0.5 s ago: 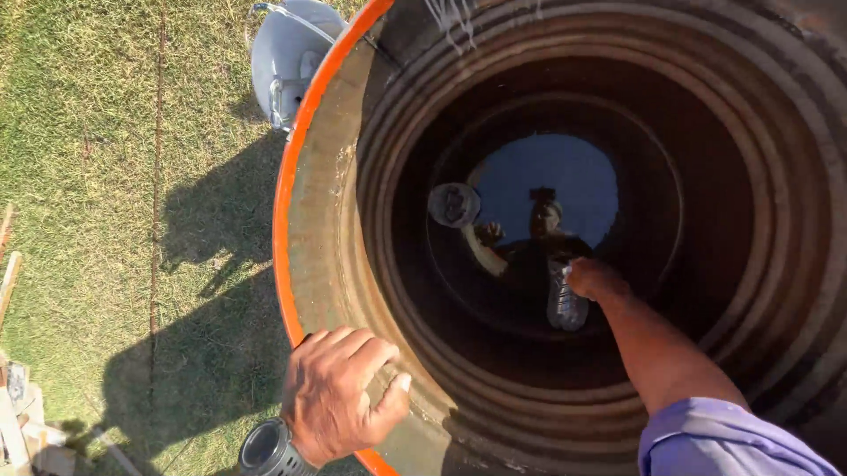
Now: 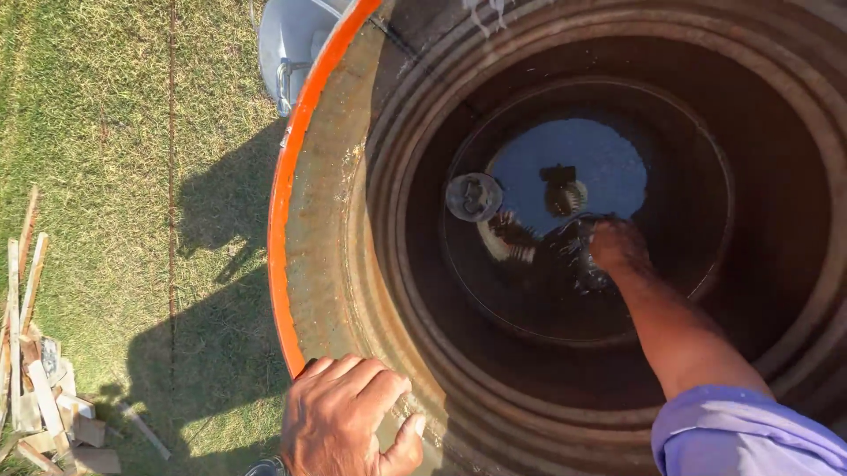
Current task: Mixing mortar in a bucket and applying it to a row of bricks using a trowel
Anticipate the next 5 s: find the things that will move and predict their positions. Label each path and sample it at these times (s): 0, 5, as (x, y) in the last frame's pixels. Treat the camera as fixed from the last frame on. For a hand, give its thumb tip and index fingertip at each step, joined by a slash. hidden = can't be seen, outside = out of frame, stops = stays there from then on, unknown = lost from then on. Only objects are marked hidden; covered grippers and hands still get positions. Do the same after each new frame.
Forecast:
clear cut plastic bottle: (590, 262) outside
left hand: (421, 411)/(392, 402) outside
right hand: (599, 243)/(598, 241) outside

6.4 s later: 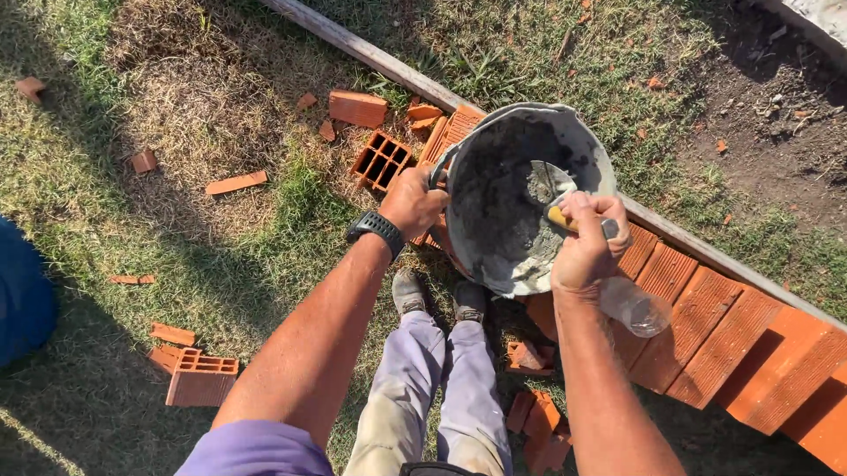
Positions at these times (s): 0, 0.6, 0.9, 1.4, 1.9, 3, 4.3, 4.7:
trowel with yellow wooden handle: (556, 209) (531, 171) (530, 199) (623, 181) (514, 160) (563, 164) (576, 183) (527, 212)
left hand: (445, 199)/(453, 191) (437, 161)/(442, 186) stops
right hand: (577, 195)/(576, 210) (548, 153)/(552, 173) (533, 208)/(538, 223) (689, 188)/(685, 205) (518, 159)/(535, 168) (611, 155)/(607, 177) (619, 161)/(611, 183) (538, 211)/(547, 226)

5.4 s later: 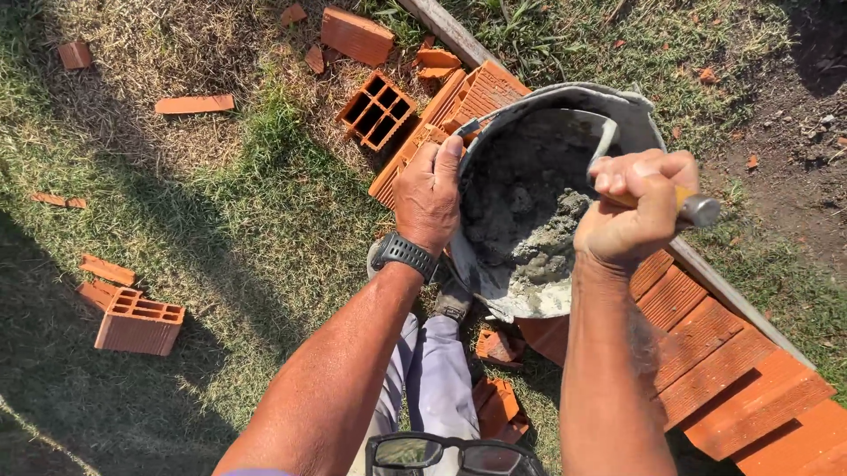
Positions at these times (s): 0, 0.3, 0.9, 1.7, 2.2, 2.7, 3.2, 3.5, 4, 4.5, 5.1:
gray mortar bucket: (556, 202) (561, 205) (554, 203) (551, 207) (536, 212) (538, 205) (538, 210) (543, 208) (542, 203) (554, 209) (557, 206)
trowel with yellow wooden handle: (598, 165) (549, 190) (688, 248) (576, 203) (713, 238) (603, 240) (649, 271) (645, 280) (597, 302) (573, 303) (627, 265)
right hand: (637, 174)/(640, 182) (569, 211)/(575, 223) (807, 297)/(779, 311) (620, 233)/(606, 204) (701, 295)/(732, 295) (592, 278)/(584, 267) (658, 320)/(659, 297) (638, 309)/(645, 303) (587, 341)/(580, 324) (563, 338)/(555, 315) (641, 300)/(626, 270)

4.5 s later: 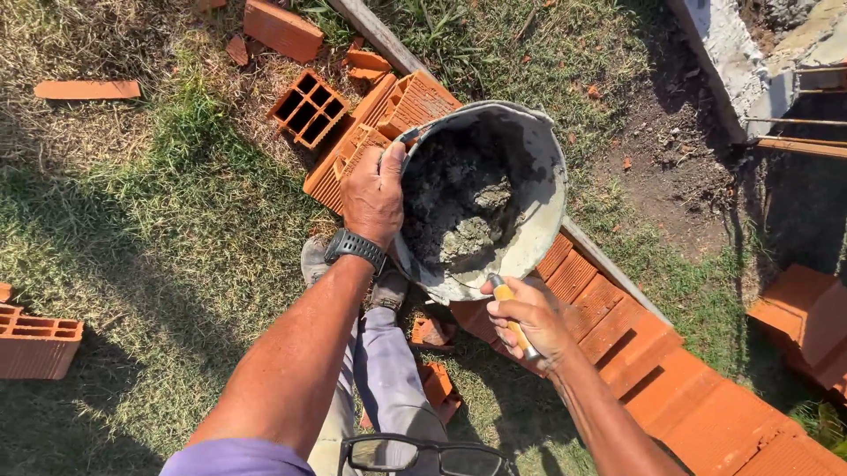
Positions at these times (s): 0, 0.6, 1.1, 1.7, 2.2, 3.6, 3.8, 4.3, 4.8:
clear cut plastic bottle: (569, 321) (569, 321) (569, 321) (545, 307) (554, 340) (546, 327) (556, 314) (550, 307) (543, 307)
trowel with yellow wooden handle: (495, 282) (535, 247) (521, 190) (525, 201) (525, 201) (525, 201) (525, 201) (525, 201) (523, 189)
right hand: (489, 310)/(482, 292) (547, 274)/(535, 251) (538, 223)/(530, 207) (527, 345)/(536, 330) (565, 372)/(559, 357) (556, 356)/(564, 354) (567, 347)/(562, 335) (552, 346)/(565, 327) (575, 182)/(563, 202)

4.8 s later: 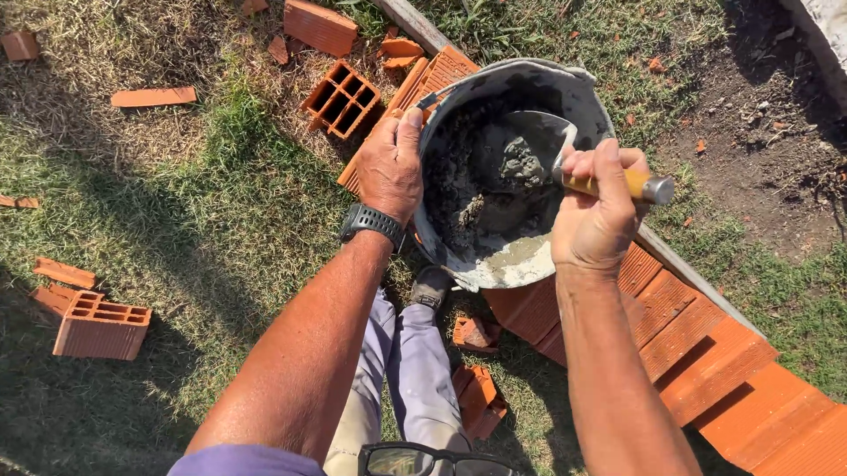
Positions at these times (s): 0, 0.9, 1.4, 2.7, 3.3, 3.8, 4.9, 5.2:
trowel with yellow wooden handle: (560, 161) (557, 201) (477, 198) (477, 204) (551, 166) (507, 207) (510, 203) (588, 195)
right hand: (617, 142)/(604, 169) (582, 211)/(590, 229) (464, 202)/(496, 210) (463, 210)/(493, 218) (575, 175)/(599, 180) (504, 211)/(529, 233) (506, 204)/(531, 222) (640, 208)/(649, 217)

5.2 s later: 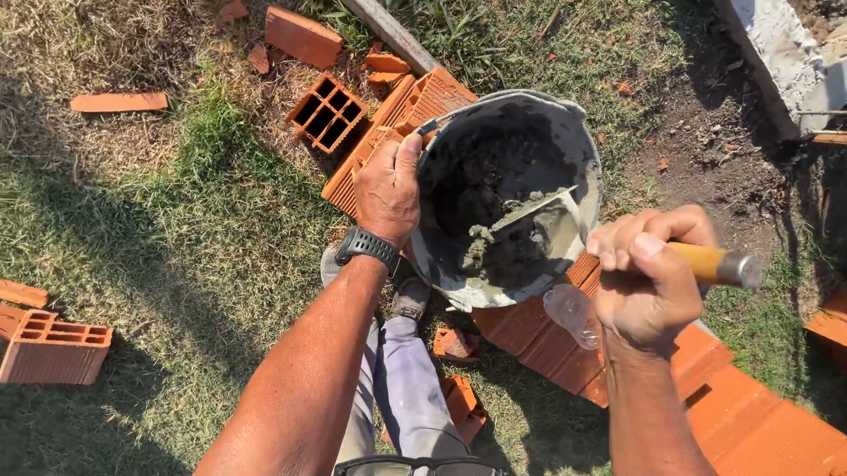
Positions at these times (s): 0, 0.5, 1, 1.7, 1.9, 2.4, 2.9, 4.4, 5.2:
trowel with yellow wooden handle: (582, 225) (517, 174) (570, 238) (532, 185) (530, 222) (612, 176) (575, 207) (560, 198) (506, 267)
right hand: (641, 245)/(648, 252) (515, 179)/(525, 199) (590, 267)/(601, 289) (524, 203)/(534, 224) (523, 247)/(535, 271) (583, 188)/(592, 208) (575, 220)/(580, 241) (595, 199)/(609, 213) (517, 264)/(515, 279)

